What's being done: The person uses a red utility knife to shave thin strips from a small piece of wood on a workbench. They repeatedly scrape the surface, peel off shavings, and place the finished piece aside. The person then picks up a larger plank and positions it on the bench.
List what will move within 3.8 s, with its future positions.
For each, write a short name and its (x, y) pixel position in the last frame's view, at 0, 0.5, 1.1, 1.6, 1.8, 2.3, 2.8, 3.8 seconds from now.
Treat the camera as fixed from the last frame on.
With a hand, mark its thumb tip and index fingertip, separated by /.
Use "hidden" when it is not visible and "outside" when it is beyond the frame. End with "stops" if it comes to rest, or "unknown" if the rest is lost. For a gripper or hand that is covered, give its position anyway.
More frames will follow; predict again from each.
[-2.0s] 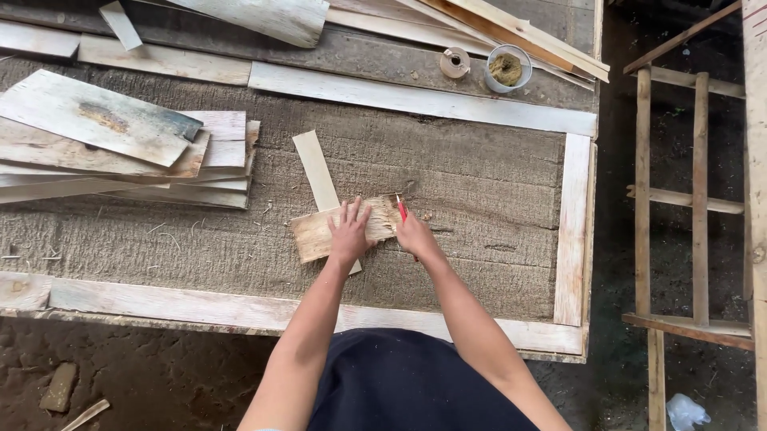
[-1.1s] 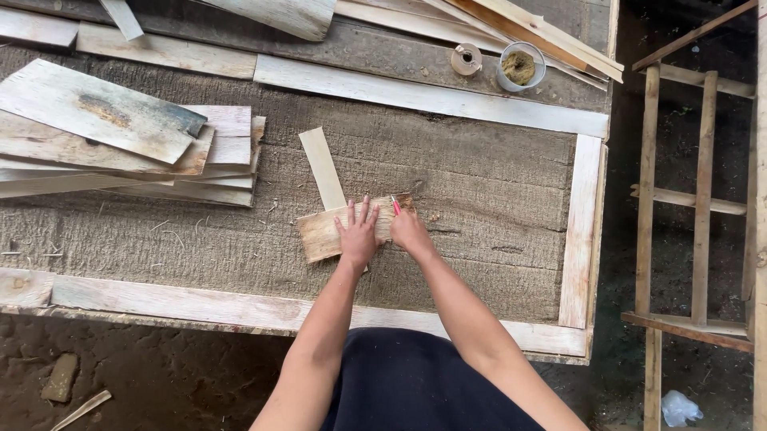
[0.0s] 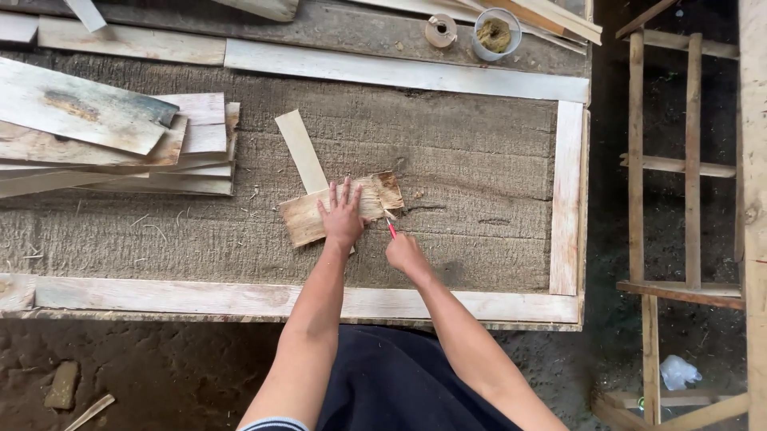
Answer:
red utility knife: (392, 230) (388, 206) (375, 179) (375, 181) (372, 182) (385, 211) (409, 253) (412, 272)
tan rectangular wood veneer piece: (334, 211) (335, 210) (333, 208) (333, 209) (332, 209) (334, 209) (336, 210) (343, 223)
left hand: (369, 220)/(360, 185) (370, 221)/(360, 186) (370, 221)/(359, 186) (369, 221)/(360, 187) (368, 221)/(360, 186) (368, 219)/(360, 184) (369, 222)/(361, 183) (380, 242)/(368, 193)
right hand: (387, 245)/(392, 249) (386, 220)/(389, 219) (376, 199)/(381, 197) (376, 200)/(380, 198) (373, 202)/(378, 199) (385, 230)/(390, 226) (399, 264)/(408, 259) (412, 208)/(408, 206)

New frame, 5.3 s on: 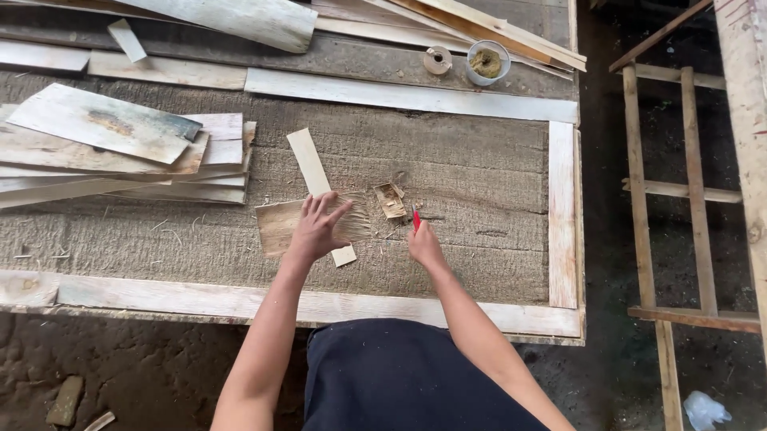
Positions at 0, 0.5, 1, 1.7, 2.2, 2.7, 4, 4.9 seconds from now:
red utility knife: (417, 220) (378, 226) (393, 248) (434, 174) (420, 163) (420, 170) (428, 182) (420, 168)
tan rectangular wood veneer piece: (310, 226) (304, 226) (332, 205) (370, 172) stops
left hand: (346, 248)/(352, 204) (343, 243)/(340, 198) (368, 227)/(367, 185) (402, 194)/(404, 158) stops
right hand: (408, 235)/(415, 232) (375, 240)/(378, 238) (387, 259)/(391, 260) (430, 185)/(431, 191) (418, 177)/(418, 184) (413, 191)/(415, 195) (420, 199)/(420, 207) (410, 185)/(414, 189)

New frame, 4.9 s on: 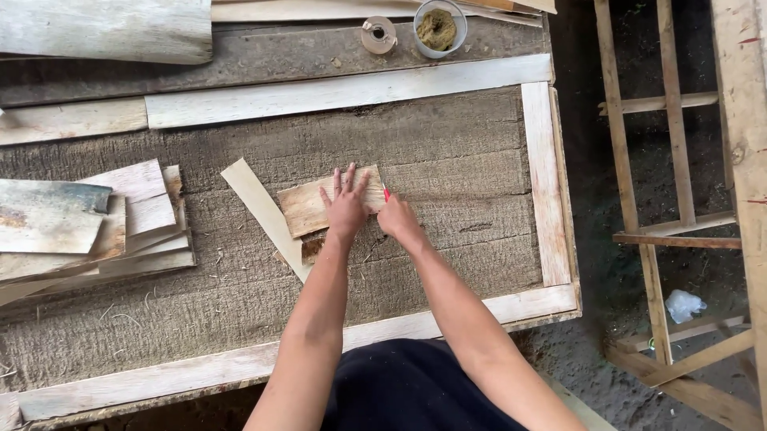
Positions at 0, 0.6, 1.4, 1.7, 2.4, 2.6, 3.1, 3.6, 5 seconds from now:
red utility knife: (387, 195) (396, 234) (417, 252) (416, 256) (411, 273) (410, 269) (413, 271) (414, 274) (421, 263)
tan rectangular wood veneer piece: (332, 201) (333, 196) (332, 250) (325, 266) (316, 291) (321, 290) (328, 294) (329, 294) (341, 273)
left hand: (370, 209)/(368, 173) (374, 212)/(368, 173) (383, 269)/(377, 218) (377, 277)/(358, 229) (370, 289)/(346, 245) (374, 299)/(358, 253) (381, 305)/(363, 256) (383, 304)/(366, 255) (280, 294)/(270, 276)
right hand: (380, 212)/(385, 210) (392, 250)/(392, 253) (392, 249)/(398, 248) (395, 253)/(394, 252) (387, 277)/(389, 270) (384, 273)/(386, 268) (388, 270)/(389, 269) (391, 270)/(392, 270) (398, 261)/(403, 256)

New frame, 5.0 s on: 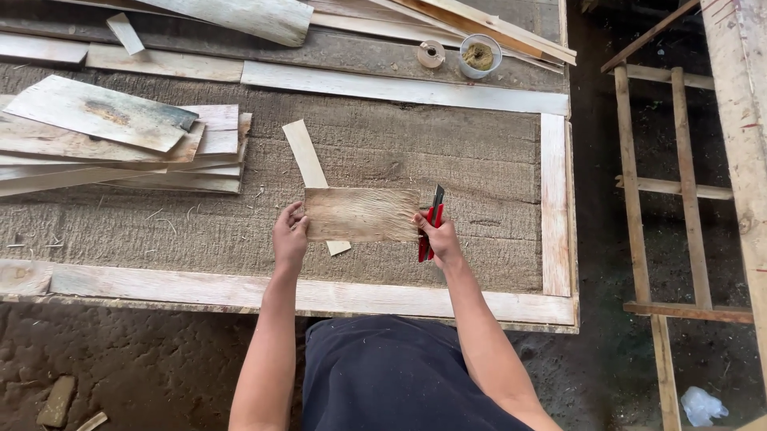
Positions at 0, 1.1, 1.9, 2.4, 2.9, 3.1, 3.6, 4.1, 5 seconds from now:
red utility knife: (431, 223) (426, 257) (445, 268) (490, 269) (546, 274) (562, 273) (563, 269) (549, 279) (557, 282)
tan rectangular wood veneer piece: (361, 214) (352, 247) (370, 261) (417, 271) (473, 268) (488, 269) (494, 268) (489, 270) (494, 274)
left hand: (306, 219)/(301, 202) (300, 230)/(286, 208) (322, 230)/(315, 204) (375, 238)/(365, 214) (427, 242)/(421, 237) (442, 255)/(442, 242) (457, 262)/(448, 247) (450, 277)/(444, 265) (456, 280)/(449, 264)
right hand: (412, 214)/(417, 216) (404, 246)/(415, 234) (423, 258)/(433, 248) (469, 268)/(471, 258) (527, 274)/(530, 266) (541, 273)/(544, 270) (550, 271)/(549, 267) (539, 285)/(536, 280) (546, 286)/(543, 280)

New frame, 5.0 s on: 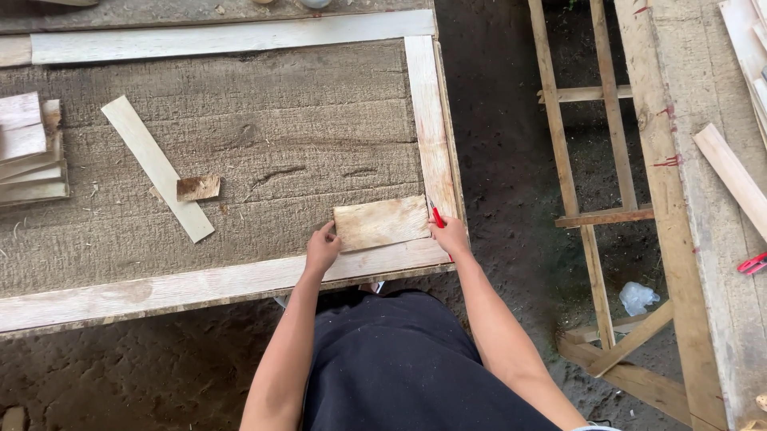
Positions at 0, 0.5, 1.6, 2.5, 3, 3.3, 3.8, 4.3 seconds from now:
red utility knife: (439, 220) (440, 221) (444, 216) (441, 176) (437, 113) (433, 106) (434, 109) (430, 68)
left hand: (339, 239)/(333, 223) (340, 238)/(334, 219) (345, 244)/(332, 218) (319, 224)/(313, 212) (318, 191)/(304, 162) stops
right hand: (427, 227)/(427, 221) (429, 229)/(428, 223) (428, 232)/(447, 209) (431, 189)/(443, 179) (412, 133)/(443, 122) (408, 123)/(440, 113) (413, 124)/(439, 115) (408, 84)/(438, 71)

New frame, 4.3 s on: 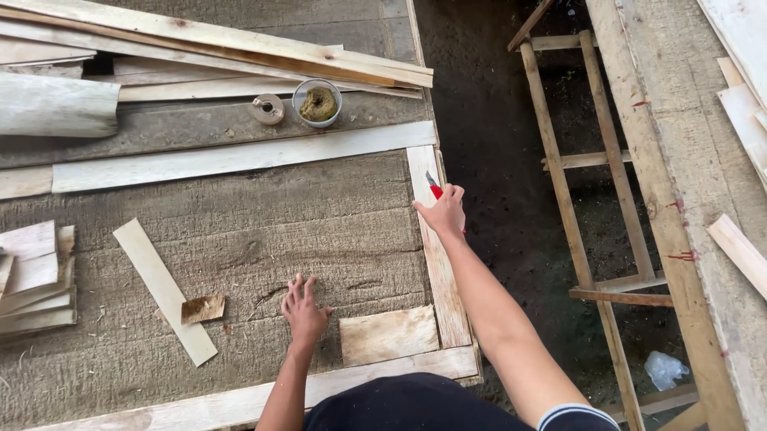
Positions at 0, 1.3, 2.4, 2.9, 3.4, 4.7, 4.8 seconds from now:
red utility knife: (436, 190) (459, 229) (465, 327) (465, 328) (467, 329) (392, 323) (376, 326)
left hand: (331, 309)/(314, 278) (328, 309)/(315, 280) (354, 356)/(340, 331) (355, 354)/(342, 330) (356, 355)/(343, 331) (285, 376)/(285, 389) (276, 382)/(276, 390)
right hand: (415, 206)/(444, 192) (434, 240)/(461, 226) (443, 346)/(476, 319) (443, 345)/(475, 320) (448, 341)/(475, 320) (383, 332)/(388, 321) (367, 335)/(372, 328)

